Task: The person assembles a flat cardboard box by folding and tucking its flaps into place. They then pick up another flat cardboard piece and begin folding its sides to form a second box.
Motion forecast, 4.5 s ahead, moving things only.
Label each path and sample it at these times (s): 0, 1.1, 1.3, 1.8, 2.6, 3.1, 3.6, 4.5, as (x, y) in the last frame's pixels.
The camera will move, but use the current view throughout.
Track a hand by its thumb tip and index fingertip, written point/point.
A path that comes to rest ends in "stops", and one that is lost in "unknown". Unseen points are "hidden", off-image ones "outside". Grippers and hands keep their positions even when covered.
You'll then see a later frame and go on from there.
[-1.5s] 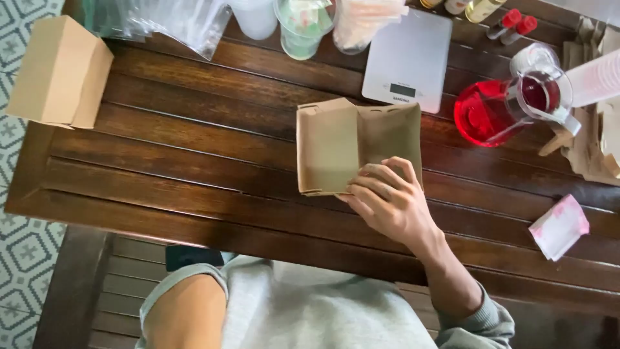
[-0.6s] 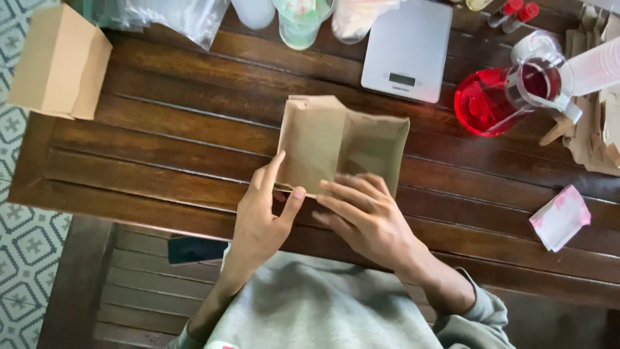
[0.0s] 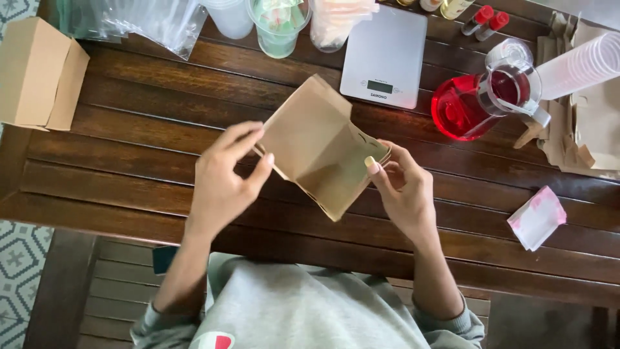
brown cardboard clamshell box: (323, 148) (323, 147) (318, 155) (307, 162) (304, 158) (313, 153) (322, 160) (318, 153)
left hand: (271, 158)/(267, 131) (274, 123)/(279, 104) (270, 116)/(275, 95) (263, 111)/(266, 97) (259, 111)/(260, 108) (268, 123)/(268, 117) (275, 143)/(271, 135) (259, 136)/(262, 136)
right hand: (371, 163)/(379, 142) (359, 125)/(364, 108) (361, 143)/(367, 133) (341, 188)/(355, 177) (339, 177)/(349, 167) (302, 165)/(299, 141) (291, 137)/(283, 140) (284, 141)/(278, 139)

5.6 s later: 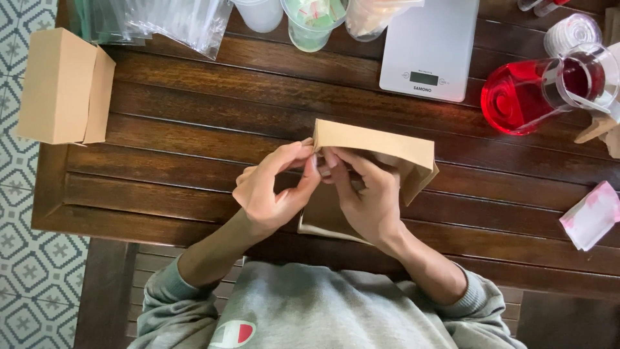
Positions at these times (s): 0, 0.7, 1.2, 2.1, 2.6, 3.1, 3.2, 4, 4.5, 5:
brown cardboard clamshell box: (370, 173) (354, 181) (347, 184) (372, 144) (369, 156) (362, 166) (363, 166) (363, 152) (363, 160) (369, 155)
left hand: (312, 151)/(302, 144) (302, 135)/(303, 134) (294, 135)/(294, 120) (319, 155)/(319, 106) (307, 153)/(325, 120) (306, 190)/(331, 147) (309, 206)/(336, 147) (325, 172)/(332, 110) (332, 173)/(326, 101) (327, 164)/(326, 103)
right hand: (332, 161)/(325, 156) (391, 160)/(442, 112) (387, 190)/(415, 135) (414, 150)/(441, 93) (415, 165)/(425, 120) (408, 183)/(396, 146) (406, 186)/(394, 146) (393, 191)/(404, 128) (395, 204)/(407, 122) (396, 195)/(397, 159)

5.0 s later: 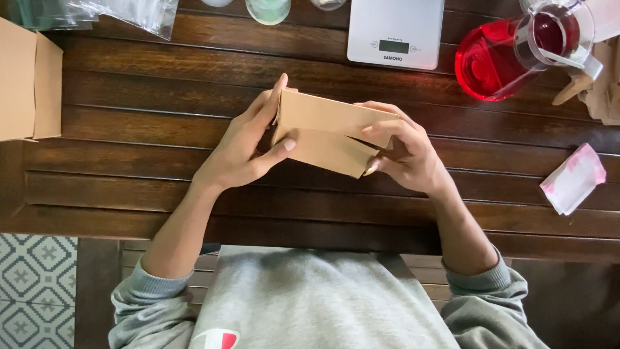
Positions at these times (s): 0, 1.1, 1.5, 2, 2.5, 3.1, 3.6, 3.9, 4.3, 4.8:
brown cardboard clamshell box: (334, 131) (333, 132) (327, 128) (327, 130) (326, 134) (323, 128) (302, 126) (254, 146) (298, 151) (293, 147)
left hand: (291, 143)/(284, 78) (295, 142)/(293, 93) (307, 167)/(285, 80) (295, 162)/(288, 91) (292, 157)/(289, 108) (295, 169)/(293, 115) (278, 183)/(275, 120) (255, 205)/(223, 152) (276, 208)/(253, 152) (253, 176)/(258, 144)
right hand: (365, 170)/(364, 133) (371, 156)/(363, 135) (348, 177)/(364, 116) (353, 167)/(380, 93) (352, 159)/(370, 112) (352, 155)/(367, 118) (339, 149)/(347, 126) (322, 159)/(337, 96) (315, 173)/(346, 92) (320, 175)/(351, 91)

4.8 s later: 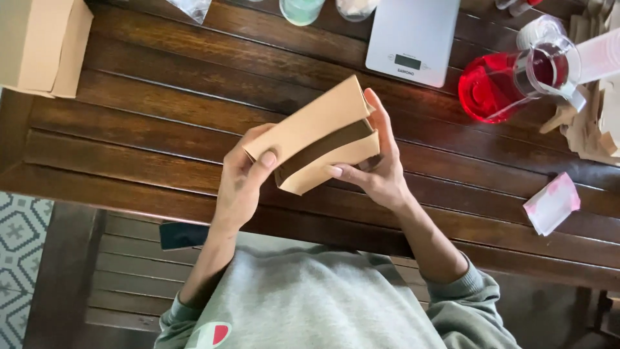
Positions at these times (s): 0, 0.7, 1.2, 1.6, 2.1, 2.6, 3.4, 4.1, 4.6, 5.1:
brown cardboard clamshell box: (315, 136) (329, 142) (300, 123) (169, 104) (148, 95) (131, 76) (96, 54) (104, 51) (105, 50) (94, 55)
left hand: (277, 156)/(282, 129) (298, 179)/(302, 133) (299, 187)/(267, 139) (195, 159)/(146, 123) (152, 154)/(75, 119) (148, 143)/(66, 103) (132, 120)/(70, 117) (139, 121)/(83, 109) (143, 120)/(84, 107) (132, 121)/(78, 134)
right hand: (335, 167)/(374, 93) (349, 152)/(367, 105) (335, 163)/(377, 93) (299, 165)/(313, 114) (301, 153)/(306, 113) (301, 151)/(306, 110) (299, 147)/(305, 109) (303, 146)/(305, 110) (297, 145)/(302, 107) (295, 143)/(300, 103)

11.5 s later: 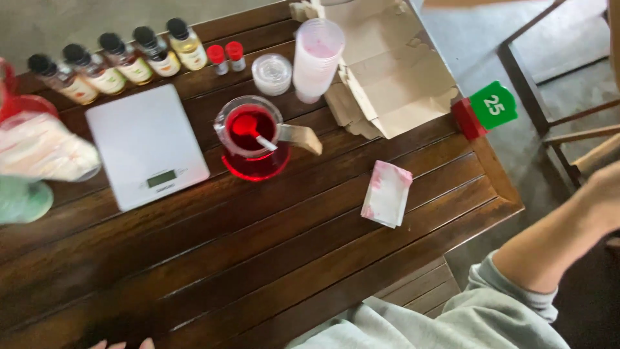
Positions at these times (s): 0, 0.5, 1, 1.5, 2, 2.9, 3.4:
flat unfolded cardboard box blank: hidden hidden (337, 220) (112, 332) outside (101, 337) (106, 337)

